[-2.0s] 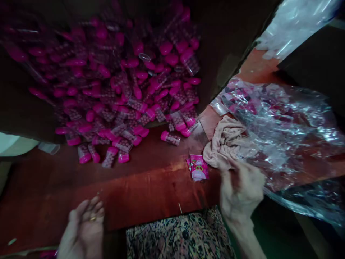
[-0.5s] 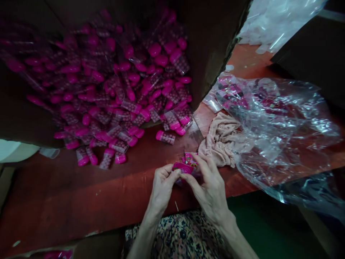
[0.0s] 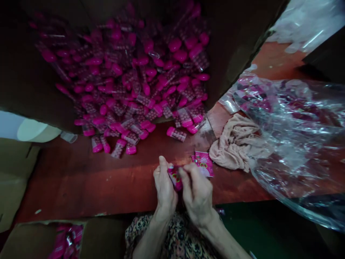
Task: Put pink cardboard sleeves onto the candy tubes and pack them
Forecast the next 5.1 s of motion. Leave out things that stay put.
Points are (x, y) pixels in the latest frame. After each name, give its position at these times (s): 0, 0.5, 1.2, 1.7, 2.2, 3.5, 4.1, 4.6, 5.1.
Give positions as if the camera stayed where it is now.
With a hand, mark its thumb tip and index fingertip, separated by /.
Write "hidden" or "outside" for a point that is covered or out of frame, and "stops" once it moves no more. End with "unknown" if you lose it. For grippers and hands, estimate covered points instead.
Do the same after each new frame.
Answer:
pink printed sleeve: (175, 178) (140, 183) (147, 182) (148, 178) (138, 175) (160, 170) (158, 176) (157, 184) (148, 183)
pink printed sleeve: hidden hidden hidden hidden hidden (183, 168) (174, 171) stops
left hand: (163, 156)/(170, 173) (141, 164)/(144, 182) (138, 162)/(144, 172) (146, 173)/(145, 177) (142, 178)/(142, 189) (158, 169)/(161, 174) (159, 177)/(160, 176) (154, 179)/(155, 173) (142, 177)/(140, 177)
right hand: (182, 172)/(175, 174) (144, 179)/(141, 184) (147, 168)/(148, 178) (153, 162)/(151, 170) (136, 184)/(145, 193) (188, 160)/(193, 165) (163, 176)/(163, 182) (161, 181)/(162, 192) (159, 167)/(161, 178)

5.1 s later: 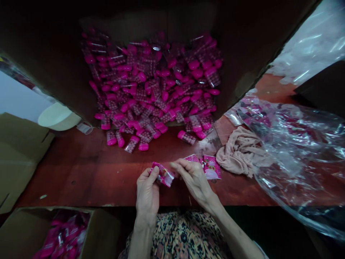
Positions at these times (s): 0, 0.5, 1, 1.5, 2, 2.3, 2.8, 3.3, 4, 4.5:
pink printed sleeve: (163, 174) (149, 170) (144, 168) (146, 166) (148, 162) (148, 163) (148, 163) (147, 166) (143, 169) (150, 163)
pink-capped candy tube: (187, 137) (185, 140) (166, 171) (164, 175) (164, 174) (164, 175) (163, 175) (163, 176) (161, 177) (162, 173)
left hand: (159, 167)/(156, 168) (144, 166)/(141, 164) (139, 165)/(139, 162) (144, 162)/(145, 162) (150, 162)/(155, 162) (156, 164)/(156, 161) (159, 164)/(160, 163) (158, 164)/(162, 164) (160, 171)/(162, 166) (163, 166)/(169, 164)
right hand: (175, 160)/(174, 171) (189, 145)/(185, 142) (173, 179)/(171, 170) (171, 182)/(170, 173) (169, 182)/(169, 173) (170, 182)/(167, 173) (168, 184)/(167, 173) (170, 185)/(165, 173) (170, 188)/(167, 172) (170, 185)/(170, 169)

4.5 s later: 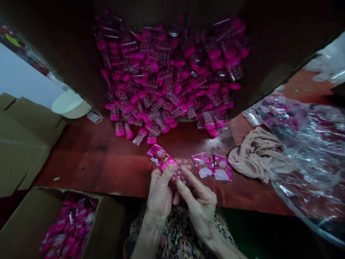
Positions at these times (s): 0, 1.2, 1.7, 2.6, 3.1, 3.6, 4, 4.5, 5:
pink printed sleeve: (160, 158) (159, 156) (167, 158) (168, 165) (153, 170) hidden hidden hidden hidden
pink-capped candy tube: (172, 170) (174, 170) (178, 168) (173, 171) (158, 175) hidden hidden hidden hidden
beige cloth rag: (253, 155) (253, 155) (253, 155) (253, 155) (253, 155) (257, 153) (258, 149) (254, 154) (254, 154)
left hand: (174, 162)/(180, 161) (167, 163)/(175, 158) (177, 165)/(182, 163) (170, 171)/(184, 172) (155, 172)/(161, 172) (89, 195)/(93, 189) (152, 175)/(151, 173) (169, 172)/(168, 172) (180, 169)/(184, 167)
right hand: (179, 182)/(181, 166) (178, 177)/(173, 178) (176, 177)/(173, 176) (173, 179)/(175, 194) (187, 178)/(186, 177) (266, 166)/(261, 169) (246, 161)/(245, 160) (209, 164)/(208, 164) (205, 170)/(200, 171)

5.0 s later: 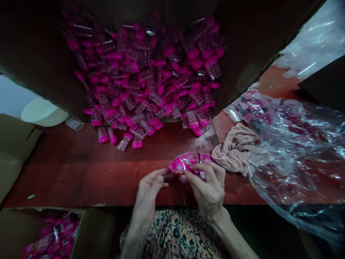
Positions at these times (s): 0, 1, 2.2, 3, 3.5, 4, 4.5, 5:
pink printed sleeve: (180, 166) (163, 178) (144, 177) (138, 177) (134, 172) (137, 173) (142, 174) (144, 172)
pink-capped candy tube: hidden hidden (165, 137) (167, 137) (165, 156) (159, 171) (152, 189) (153, 190)
left hand: (163, 173)/(168, 171) (160, 170)/(158, 170) (139, 169)/(139, 170) (131, 168)/(129, 172) (126, 167)/(125, 165) (130, 164)/(131, 165) (136, 165)/(136, 167) (147, 168)/(145, 168)
right hand: (188, 172)/(183, 173) (170, 176)/(166, 185) (154, 166)/(153, 161) (173, 140)/(165, 130) (168, 152)/(162, 143) unknown

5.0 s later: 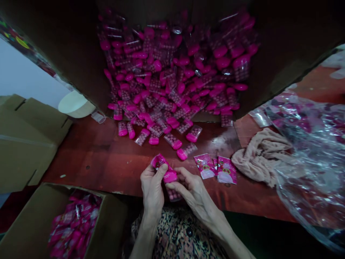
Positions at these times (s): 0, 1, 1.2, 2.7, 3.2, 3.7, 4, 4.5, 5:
pink printed sleeve: (162, 167) (162, 161) (163, 161) (134, 173) hidden hidden hidden hidden hidden
pink-capped candy tube: (172, 185) (175, 174) (175, 173) (142, 176) hidden hidden hidden hidden hidden
beige cloth rag: (258, 156) (258, 156) (258, 156) (258, 156) (269, 154) (266, 149) (263, 157) (259, 157) (259, 157)
left hand: (166, 164)/(163, 163) (170, 166)/(168, 164) (169, 165)/(172, 166) (140, 180)/(146, 180) (167, 166)/(169, 162) (275, 170)/(274, 172) (256, 156)/(256, 158) (185, 173)/(187, 175) (205, 164)/(206, 164)
right hand: (168, 182)/(167, 176) (178, 182)/(176, 178) (178, 179)/(175, 187) (192, 177)/(193, 178) (276, 171)/(266, 174) (283, 167)/(271, 173) (304, 174)/(281, 172) (209, 164)/(206, 167) (217, 171)/(209, 170)

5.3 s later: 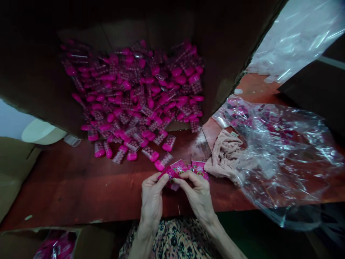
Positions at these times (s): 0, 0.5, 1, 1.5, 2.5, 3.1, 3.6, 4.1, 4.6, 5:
pink printed sleeve: (170, 178) (160, 182) (153, 180) (141, 178) (138, 177) (141, 177) (143, 173) (144, 173) (149, 171) (149, 171)
pink-capped candy tube: (164, 162) (164, 162) (164, 162) (162, 165) (160, 181) (158, 184) (160, 185) (160, 184) (161, 183) (161, 182)
left hand: (170, 175)/(169, 172) (155, 175)/(156, 176) (148, 176)/(147, 176) (137, 176)/(136, 175) (133, 173)/(133, 172) (137, 174)/(137, 174) (145, 174)/(144, 171) (148, 174)/(146, 171) (150, 174)/(150, 173) (155, 175)/(156, 174)
right hand: (176, 177)/(175, 181) (164, 178)/(160, 182) (162, 170)/(158, 172) (163, 163)/(162, 160) (158, 181)/(161, 184) (157, 184)/(161, 188) (161, 181)/(164, 181) (159, 183)/(161, 183) (160, 185)/(160, 183) (161, 183)/(163, 181)

